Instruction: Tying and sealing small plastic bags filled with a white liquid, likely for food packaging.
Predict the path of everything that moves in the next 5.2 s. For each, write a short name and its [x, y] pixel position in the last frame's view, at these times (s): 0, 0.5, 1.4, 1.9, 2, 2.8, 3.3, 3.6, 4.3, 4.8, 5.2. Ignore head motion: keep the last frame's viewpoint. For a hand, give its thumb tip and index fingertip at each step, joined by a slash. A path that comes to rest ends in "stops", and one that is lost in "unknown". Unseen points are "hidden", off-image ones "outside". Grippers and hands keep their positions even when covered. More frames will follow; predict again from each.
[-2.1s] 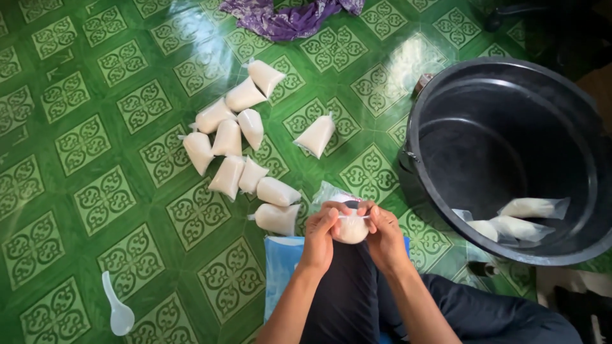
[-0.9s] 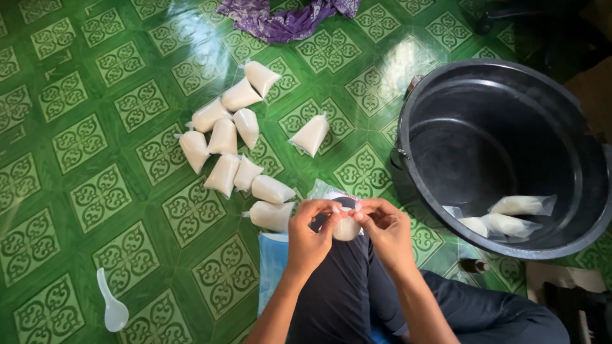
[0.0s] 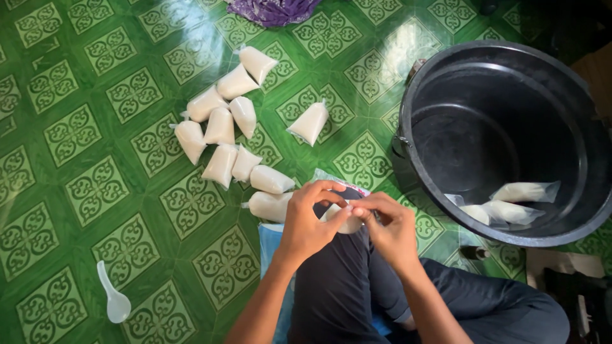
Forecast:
small white-filled plastic bag: [344, 220] [346, 220] [345, 224] [346, 226] [346, 226] [341, 223] [344, 225] [345, 226] [352, 229] [349, 230] [344, 226]
left hand: [350, 210]/[345, 192] [346, 218]/[343, 190] [346, 220]/[351, 208] [353, 220]/[344, 217] [354, 220]/[343, 218] [340, 225]/[340, 206] [339, 223]/[334, 219] [333, 224]/[329, 227] [354, 214]/[347, 219] [356, 217]/[334, 197] [350, 218]/[339, 197]
right hand: [352, 210]/[352, 205] [363, 200]/[349, 210] [356, 222]/[359, 225] [356, 221]/[359, 220] [355, 218]/[358, 218] [361, 227]/[355, 219] [363, 231]/[359, 226] [372, 231]/[364, 227] [358, 211]/[364, 228] [352, 219]/[352, 211] [345, 219]/[346, 212]

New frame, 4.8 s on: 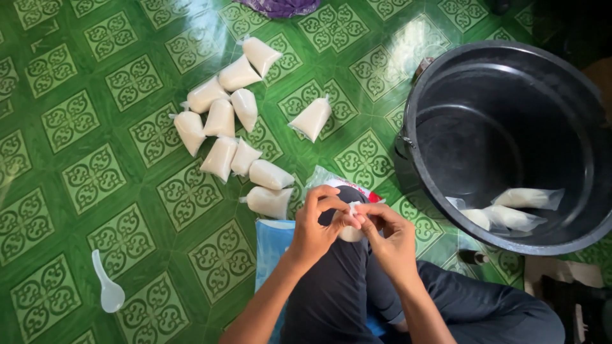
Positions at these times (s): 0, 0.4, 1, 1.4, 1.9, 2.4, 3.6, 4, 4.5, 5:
left hand: [359, 216]/[338, 195] [353, 217]/[343, 195] [348, 218]/[346, 210] [348, 221]/[350, 215] [349, 216]/[334, 208] [349, 218]/[336, 204] [346, 218]/[349, 216] [339, 214]/[342, 213] [338, 209]/[342, 208] [352, 215]/[351, 208]
right hand: [354, 218]/[355, 210] [348, 218]/[349, 210] [359, 217]/[353, 206] [357, 215]/[354, 211] [352, 212]/[349, 214] [365, 205]/[355, 217] [359, 220]/[366, 224] [358, 227]/[363, 220] [358, 239]/[359, 227] [350, 241]/[359, 225]

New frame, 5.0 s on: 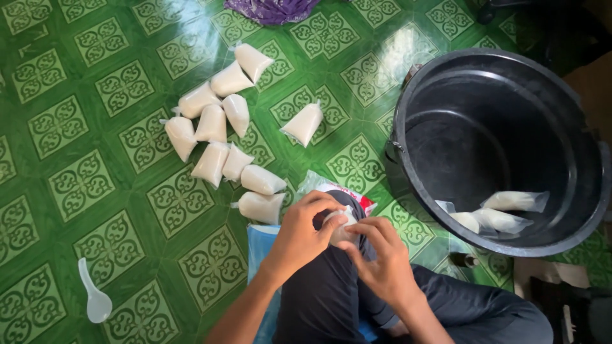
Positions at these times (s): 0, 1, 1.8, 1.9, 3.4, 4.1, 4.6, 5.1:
small white-filled plastic bag: [342, 229] [341, 234] [341, 229] [341, 227] [267, 178] [261, 163] [267, 157] [278, 141]
left hand: [343, 220]/[341, 213] [342, 219]/[337, 215] [344, 219]/[337, 205] [365, 252]/[345, 205] [278, 175]/[251, 164] [271, 154]/[243, 144] [272, 150]/[246, 144] [289, 170]/[276, 162]
right hand: [341, 246]/[350, 230] [361, 237]/[356, 236] [357, 213]/[353, 225] [354, 215]/[354, 221] [367, 263]/[377, 239] [382, 263]/[392, 238] [382, 267]/[392, 242] [362, 256]/[370, 233]

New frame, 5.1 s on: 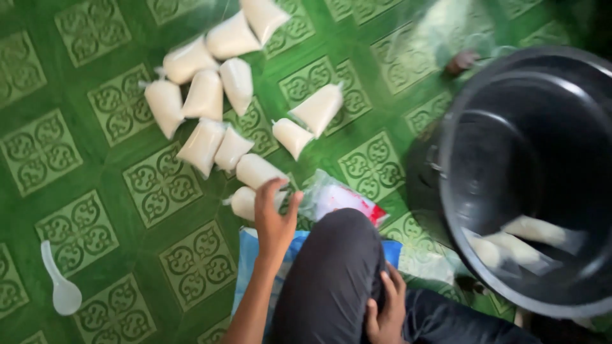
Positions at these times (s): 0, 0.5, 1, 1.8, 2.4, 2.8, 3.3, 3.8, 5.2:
small white-filled plastic bag: hidden [430, 183] [430, 183] [417, 185] [435, 188] [529, 206] outside outside outside
left hand: [301, 196]/[286, 183] [377, 279]/[374, 249] [443, 285]/[463, 266] [408, 196]/[404, 162] [429, 187]/[423, 186] [522, 207]/[498, 208] outside outside outside
right hand: [368, 299]/[382, 274] [362, 308]/[374, 263] [370, 284]/[369, 268] [359, 282]/[357, 266] [355, 283]/[352, 269] [369, 279]/[370, 262] outside/[470, 284] outside/[443, 326] outside

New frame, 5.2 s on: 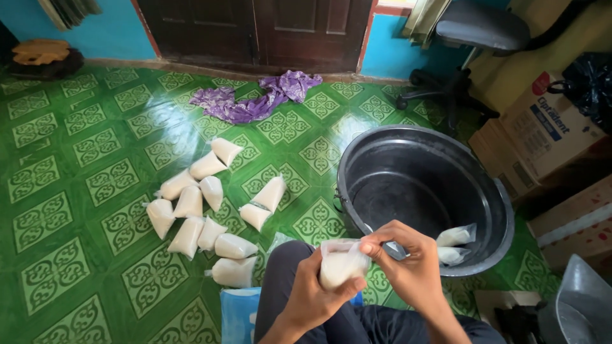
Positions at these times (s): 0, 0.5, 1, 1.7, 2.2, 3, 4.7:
small white-filled plastic bag: [341, 265] [338, 263] [333, 263] [327, 270] [331, 295] outside [339, 292]
left hand: [358, 280]/[352, 255] [353, 275]/[350, 256] [348, 274]/[349, 257] [346, 281]/[344, 267] [355, 304]/[346, 297] outside/[364, 339] [350, 338]/[352, 285]
right hand: [355, 254]/[358, 239] [360, 247]/[363, 247] [355, 247]/[359, 249] [331, 246]/[333, 235] [315, 263]/[352, 269] [364, 294]/[404, 295] outside/[312, 336]

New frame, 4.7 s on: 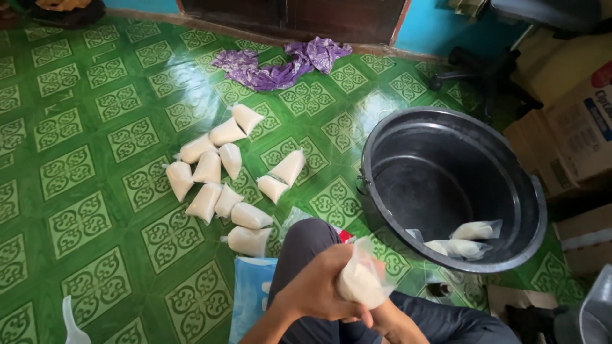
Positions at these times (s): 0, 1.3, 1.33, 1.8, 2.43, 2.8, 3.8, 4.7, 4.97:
small white-filled plastic bag: [363, 278] [343, 276] [344, 277] [339, 287] [349, 316] [323, 270] [322, 236] [335, 243] [331, 242]
left hand: [371, 325]/[377, 273] [361, 296]/[354, 283] [361, 299]/[352, 285] [363, 300]/[351, 294] [357, 329]/[352, 312] [340, 289]/[332, 276] [320, 227]/[316, 224] [332, 242]/[319, 238] [316, 237]/[311, 237]
right hand: [334, 337]/[326, 312] [344, 275]/[358, 245] [339, 275]/[357, 248] [324, 271]/[364, 260] [350, 280]/[387, 283] [317, 277]/[347, 257] [340, 225]/[342, 224] [334, 228]/[336, 227] [336, 229]/[339, 228]

